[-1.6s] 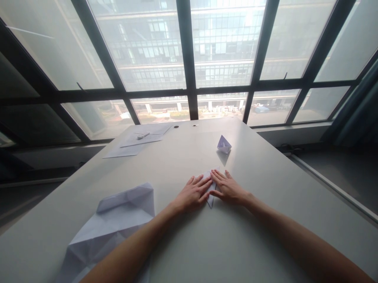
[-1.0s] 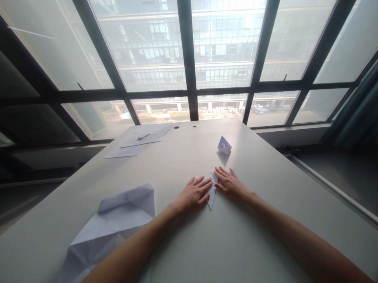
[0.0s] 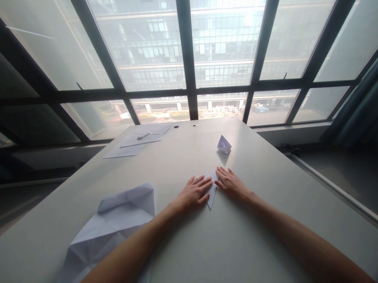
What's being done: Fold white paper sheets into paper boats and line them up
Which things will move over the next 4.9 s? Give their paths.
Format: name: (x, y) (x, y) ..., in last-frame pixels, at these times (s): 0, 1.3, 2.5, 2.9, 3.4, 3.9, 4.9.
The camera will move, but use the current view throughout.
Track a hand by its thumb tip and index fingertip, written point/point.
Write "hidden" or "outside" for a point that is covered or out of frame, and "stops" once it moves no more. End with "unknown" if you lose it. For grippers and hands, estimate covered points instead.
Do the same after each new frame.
white paper being folded into a boat: (211, 188) (208, 181) (209, 184) (208, 185) (207, 185) (207, 185) (209, 180)
left hand: (209, 195)/(215, 182) (206, 188)/(208, 176) (204, 187)/(207, 177) unknown
right hand: (215, 182)/(215, 171) (216, 186)/(208, 176) (212, 189)/(209, 173) (211, 189)/(209, 175) (212, 192)/(208, 177) (212, 191)/(207, 178) (212, 186)/(213, 172)

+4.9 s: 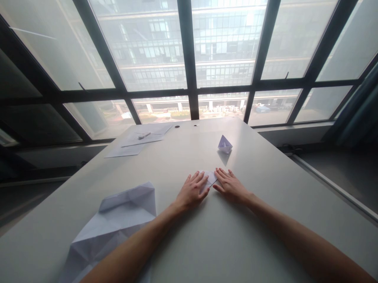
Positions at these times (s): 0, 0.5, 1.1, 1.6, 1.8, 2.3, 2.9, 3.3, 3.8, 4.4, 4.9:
left hand: (208, 189)/(210, 176) (209, 191)/(208, 176) (202, 184)/(205, 175) (202, 184)/(204, 181) (200, 182)/(204, 178) (202, 183)/(201, 181) (203, 185)/(204, 178) (201, 182)/(202, 180) (201, 183)/(199, 174) (202, 184)/(199, 173) (201, 180)/(200, 174)
right hand: (213, 185)/(214, 172) (215, 182)/(218, 170) (217, 180)/(223, 169) (218, 180)/(225, 169) (218, 180)/(224, 169) (219, 180)/(223, 169) (219, 180)/(223, 169) (219, 180)/(221, 169) (219, 181)/(219, 170) (218, 180)/(216, 170) (219, 176)/(217, 168)

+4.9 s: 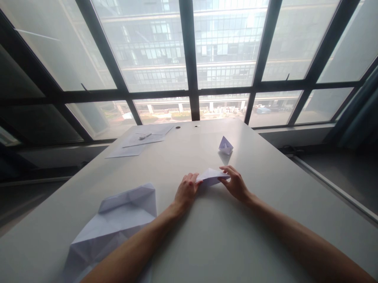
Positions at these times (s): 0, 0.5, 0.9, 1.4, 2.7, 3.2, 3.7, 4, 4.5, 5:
white paper being folded into a boat: (211, 176) (211, 179) (208, 182) (208, 182) (210, 191) (210, 191) (210, 192) (210, 189) (211, 184) (211, 183)
left hand: (202, 181)/(201, 175) (201, 181)/(200, 167) (196, 177)/(200, 169) (203, 184)/(206, 177) (210, 194)/(211, 182) (211, 195)/(211, 178) (211, 195)/(211, 177) (207, 189)/(210, 176) (201, 186)/(205, 188) (201, 187)/(205, 186)
right hand: (219, 177)/(218, 169) (220, 176)/(218, 166) (219, 180)/(211, 175) (213, 203)/(203, 189) (213, 193)/(208, 190) (214, 192)/(208, 187) (214, 192)/(206, 183) (215, 190)/(207, 182) (217, 186)/(212, 178) (218, 183)/(215, 185)

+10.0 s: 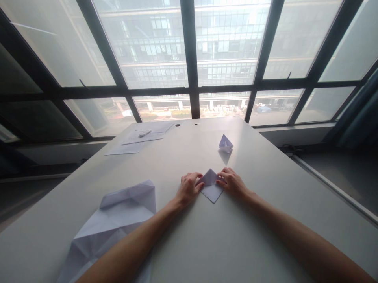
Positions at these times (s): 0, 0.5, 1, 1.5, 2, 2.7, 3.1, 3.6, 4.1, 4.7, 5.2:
white paper being folded into a boat: (211, 186) (211, 185) (211, 175) (211, 178) (210, 179) (210, 181) (211, 181) (210, 181) (211, 181) (213, 179) (213, 178)
left hand: (203, 183)/(204, 178) (204, 178)/(205, 180) (203, 178)/(204, 181) (203, 180)/(207, 176) (203, 180)/(207, 176) (204, 182)/(208, 183) (207, 187)/(208, 186) (207, 187)/(206, 189) (207, 187)/(206, 189) (206, 183)/(208, 181) (206, 183)/(208, 174)
right hand: (218, 181)/(217, 178) (219, 176)/(219, 178) (220, 176)/(220, 180) (220, 177)/(216, 176) (221, 177)/(215, 174) (218, 182)/(215, 183) (217, 184)/(213, 183) (216, 186)/(213, 187) (217, 186)/(213, 186) (217, 181)/(213, 175) (220, 177)/(218, 167)

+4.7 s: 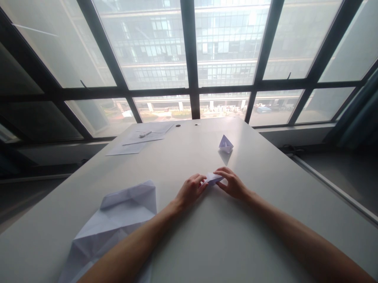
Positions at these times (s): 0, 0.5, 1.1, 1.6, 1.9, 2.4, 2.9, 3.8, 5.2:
left hand: (206, 184)/(208, 182) (206, 184)/(209, 175) (206, 184)/(210, 177) (204, 182)/(207, 182) (204, 181)/(208, 181) (203, 181)/(205, 181) (209, 188)/(213, 185) (210, 193)/(216, 195) (208, 186)/(207, 186)
right hand: (218, 182)/(213, 175) (220, 177)/(218, 167) (221, 176)/(217, 167) (219, 177)/(214, 177) (219, 178)/(214, 178) (216, 188)/(213, 188) (214, 186)/(214, 187) (214, 191)/(215, 187) (213, 191)/(213, 177)

